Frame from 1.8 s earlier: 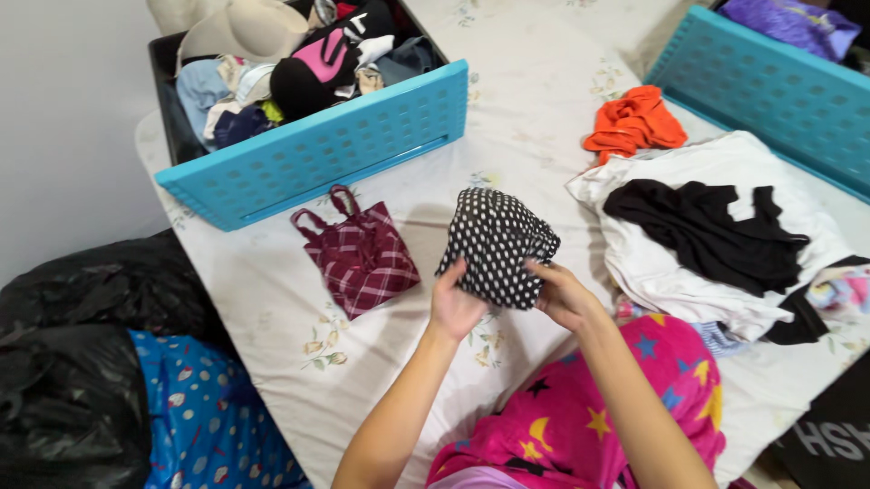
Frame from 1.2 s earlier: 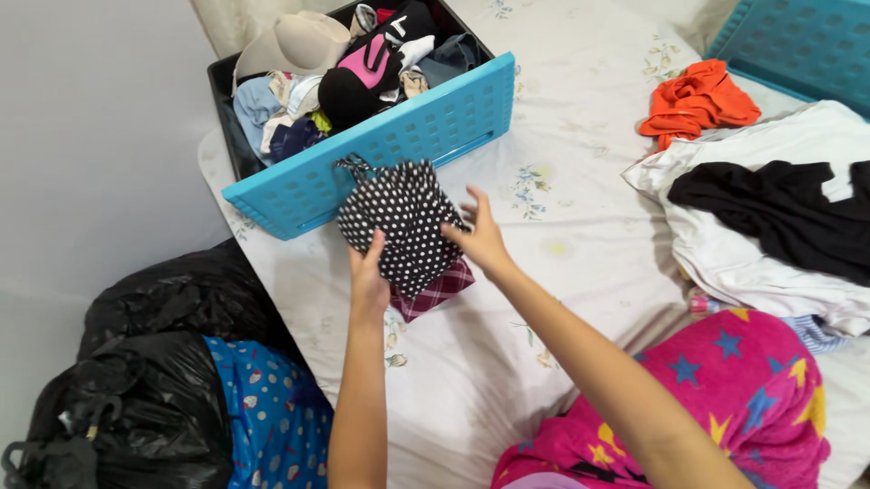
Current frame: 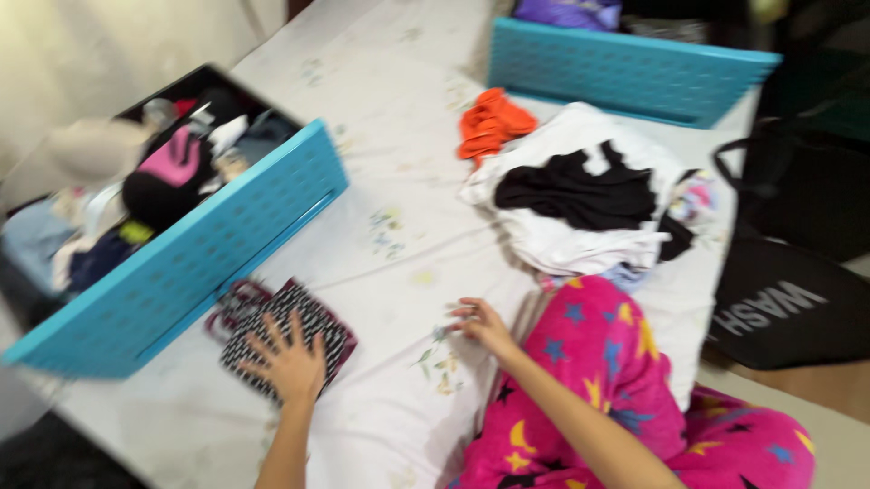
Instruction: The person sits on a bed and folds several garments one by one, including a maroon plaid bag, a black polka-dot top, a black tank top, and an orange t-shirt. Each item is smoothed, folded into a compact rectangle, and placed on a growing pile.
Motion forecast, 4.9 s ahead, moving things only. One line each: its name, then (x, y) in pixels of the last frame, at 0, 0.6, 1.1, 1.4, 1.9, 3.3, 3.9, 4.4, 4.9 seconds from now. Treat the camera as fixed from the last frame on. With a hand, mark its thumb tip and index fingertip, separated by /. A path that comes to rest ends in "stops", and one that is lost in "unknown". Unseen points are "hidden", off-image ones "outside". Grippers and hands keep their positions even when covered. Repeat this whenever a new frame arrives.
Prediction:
black tank top: (582, 192) (582, 192) (597, 200) (607, 186) (680, 40) outside outside (643, 7) outside
left hand: (319, 333)/(290, 310) (490, 194)/(488, 155) (595, 160)/(592, 148) (599, 129)/(593, 128) outside outside outside outside outside
right hand: (464, 323)/(461, 299) (620, 213)/(623, 185) (646, 172)/(647, 161) (663, 150)/(667, 151) outside outside outside outside outside

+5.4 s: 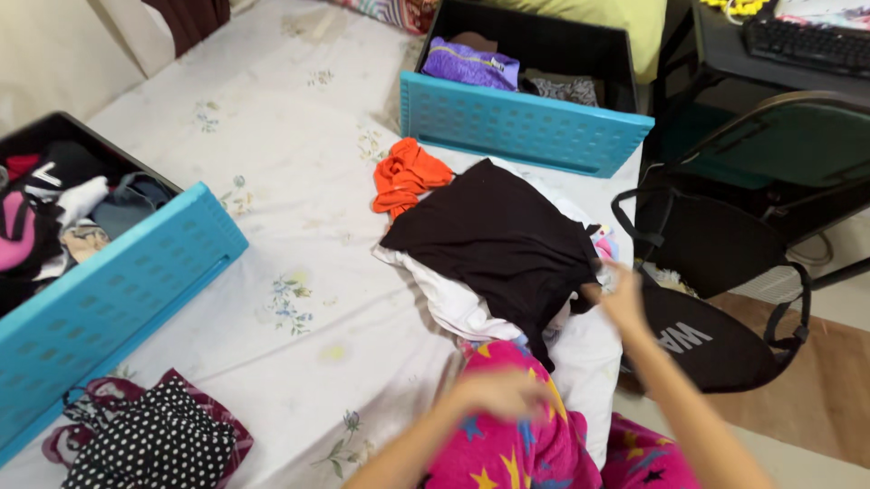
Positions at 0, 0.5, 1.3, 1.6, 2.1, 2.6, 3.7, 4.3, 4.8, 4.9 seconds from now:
black polka-dot top: (150, 443) (150, 443) (150, 443) (150, 443) (150, 443) (150, 443) (150, 443) (157, 448) outside outside
maroon plaid garment with straps: (220, 422) (220, 422) (220, 422) (220, 422) (220, 422) (220, 422) (220, 422) (235, 444) outside outside
black tank top: (496, 247) (484, 246) (471, 243) (411, 258) (270, 311) (242, 263) (302, 359) (321, 338) (333, 342) (332, 338)
left hand: (531, 406)/(545, 389) (394, 244)/(381, 235) (347, 205)/(348, 211) (249, 228)/(256, 223) (54, 272)/(53, 275) (105, 329)/(79, 269) outside/(239, 488) (138, 467)/(142, 462) outside outside
right hand: (585, 290)/(595, 268) (512, 325)/(523, 327) (511, 293)/(524, 305) (525, 236)/(540, 251) (347, 204)/(359, 191) (323, 188)/(307, 165) (422, 348)/(411, 342) (422, 341)/(413, 338) (425, 340)/(423, 325) (421, 332)/(429, 318)

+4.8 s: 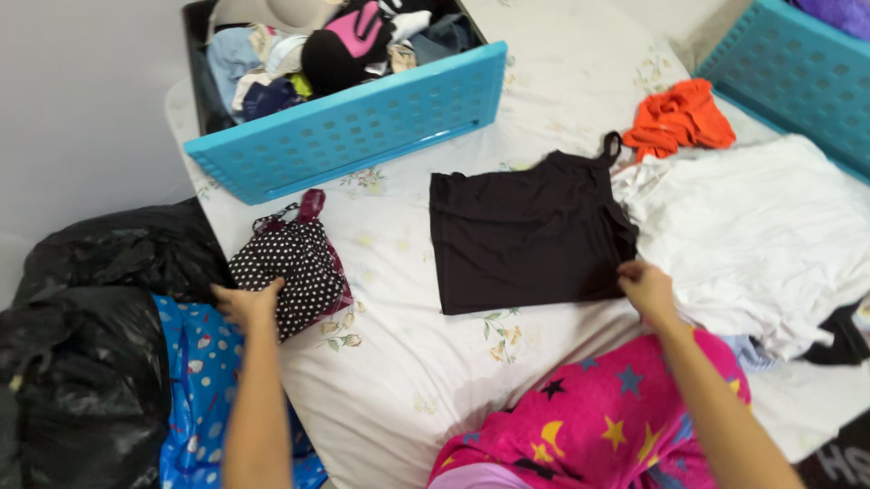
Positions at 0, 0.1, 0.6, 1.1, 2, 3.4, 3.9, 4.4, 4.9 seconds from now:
black tank top: (527, 236) (528, 232) (515, 216) (475, 105) (467, 255) (463, 250) stops
left hand: (266, 286)/(240, 275) (291, 278)/(268, 264) (434, 241)/(433, 243) (337, 140)/(336, 131) (381, 230)/(360, 211) (374, 190)/(368, 188) (369, 194)/(368, 192) (365, 182)/(361, 185) (376, 184)/(370, 183)
right hand: (619, 282)/(623, 269) (617, 273)/(634, 265) (603, 239)/(608, 242) (615, 110)/(620, 92) (560, 263)/(572, 226) (563, 144)/(554, 128) (506, 150)/(515, 147) stops

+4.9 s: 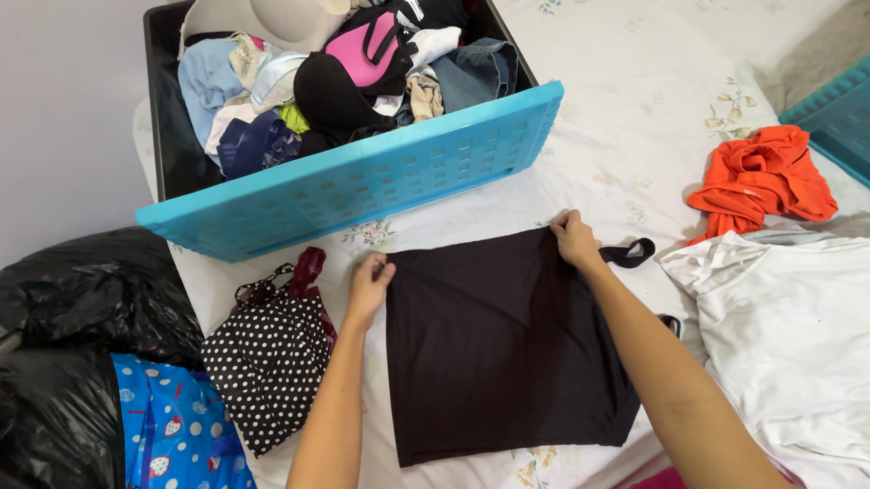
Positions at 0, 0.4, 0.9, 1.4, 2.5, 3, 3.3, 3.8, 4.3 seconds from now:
black tank top: (496, 345) (494, 346) (510, 373) (519, 367) (500, 369) (504, 356) (480, 376) (483, 359) (480, 361)
left hand: (396, 267)/(388, 264) (393, 267)/(383, 256) (422, 368)/(400, 346) (427, 430)/(403, 421) outside/(387, 479) (496, 442)/(489, 418) (664, 392)/(645, 362) (671, 375)/(686, 369) (651, 276)/(649, 271)
right hand: (554, 226)/(563, 224) (548, 270)/(556, 249) (622, 429)/(644, 411) (629, 430)/(647, 437) (616, 444)/(629, 449) (663, 399)/(689, 391) (661, 372)/(665, 359) (694, 390)/(688, 400) (704, 411)/(706, 418)

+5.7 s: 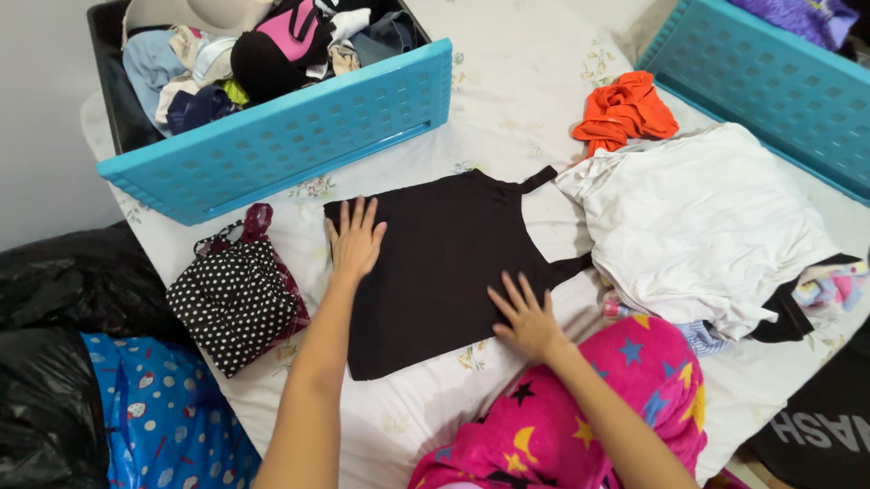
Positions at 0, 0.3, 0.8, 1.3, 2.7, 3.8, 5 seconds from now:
black tank top: (432, 269) (432, 269) (422, 264) (420, 245) (416, 240) (424, 248) (427, 248)
left hand: (376, 227)/(364, 204) (352, 227)/(336, 195) (373, 374)/(376, 350) (345, 284)/(348, 280) (330, 205)/(317, 192) (318, 234)/(315, 228) (332, 239)/(335, 231)
right hand: (501, 328)/(499, 284) (508, 336)/(502, 293) (520, 316)/(512, 304) (515, 250)/(518, 245) (491, 218)/(487, 210) (504, 206)/(506, 199) (505, 181)/(507, 182)

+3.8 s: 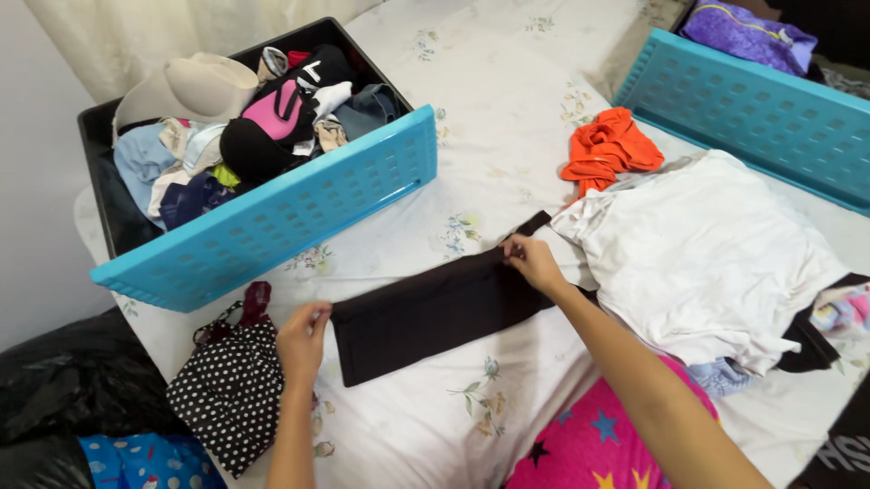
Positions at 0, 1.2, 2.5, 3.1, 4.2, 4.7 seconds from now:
black tank top: (435, 312) (437, 308) (416, 311) (448, 305) (509, 299) (496, 342)
left hand: (328, 313)/(325, 307) (341, 309)/(343, 300) (318, 326)/(299, 330) (472, 261)/(464, 253) (551, 315)/(551, 288) (406, 347)/(451, 322)
right hand: (511, 261)/(511, 255) (507, 235)/(509, 236) (527, 325)/(529, 290) (561, 321)/(571, 288) (555, 281)/(518, 281) (526, 307)/(488, 303)

